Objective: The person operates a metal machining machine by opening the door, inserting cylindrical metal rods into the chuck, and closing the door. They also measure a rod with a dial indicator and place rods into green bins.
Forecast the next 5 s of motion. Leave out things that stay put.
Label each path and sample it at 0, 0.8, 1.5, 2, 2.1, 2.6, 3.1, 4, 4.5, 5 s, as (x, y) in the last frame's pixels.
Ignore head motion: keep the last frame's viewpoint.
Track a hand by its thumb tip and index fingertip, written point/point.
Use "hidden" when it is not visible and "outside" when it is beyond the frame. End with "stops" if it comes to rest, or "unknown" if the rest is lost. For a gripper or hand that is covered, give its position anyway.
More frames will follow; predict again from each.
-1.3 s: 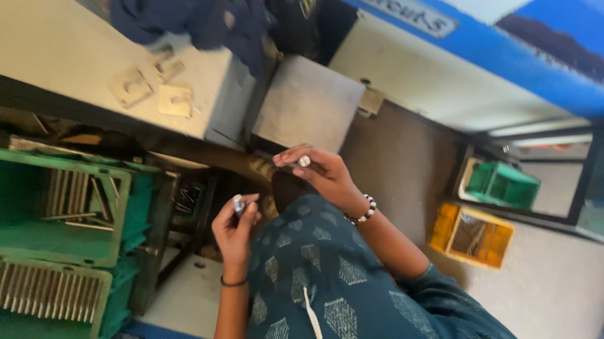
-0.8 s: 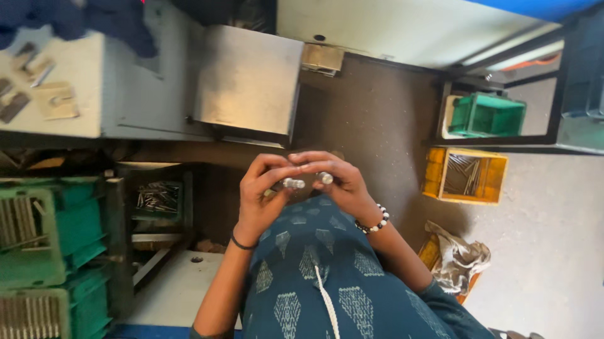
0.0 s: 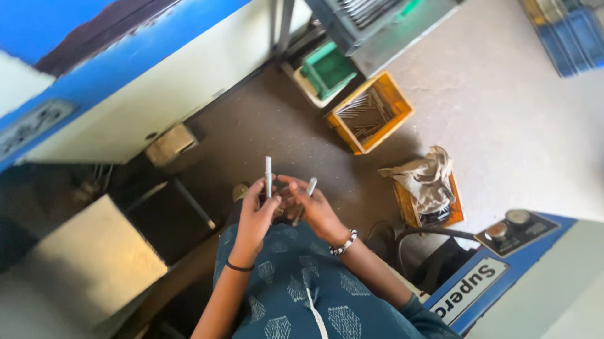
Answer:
steel rod: (268, 179) (329, 59) (364, 33) (362, 26) (362, 25) hidden hidden hidden hidden hidden
steel rod: (305, 200) (334, 77) (372, 33) (371, 29) (373, 24) outside outside outside outside outside
left hand: (277, 197)/(275, 178) (293, 52)/(296, 45) (330, 15)/(326, 8) outside outside outside outside outside outside outside
right hand: (294, 186)/(282, 182) (334, 60)/(329, 53) (372, 26)/(370, 30) (364, 20)/(370, 20) (368, 13)/(373, 13) outside outside outside outside outside

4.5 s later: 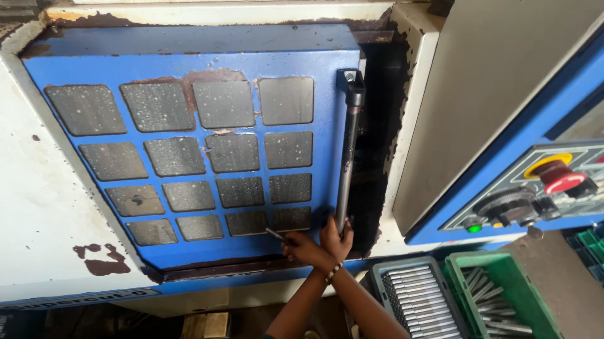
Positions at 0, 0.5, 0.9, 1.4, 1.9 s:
steel rod: (281, 238) (278, 245) (292, 241) stops
blue sliding machine door with windows: (208, 160) (200, 165) (218, 164) (222, 168) (227, 169)
left hand: (350, 219)/(345, 214) (345, 221)/(341, 220) (360, 222)/(355, 219) (366, 223)/(359, 217) (368, 225)/(361, 218)
right hand: (280, 245)/(277, 243) (281, 253)/(277, 249) (296, 250)/(291, 247) stops

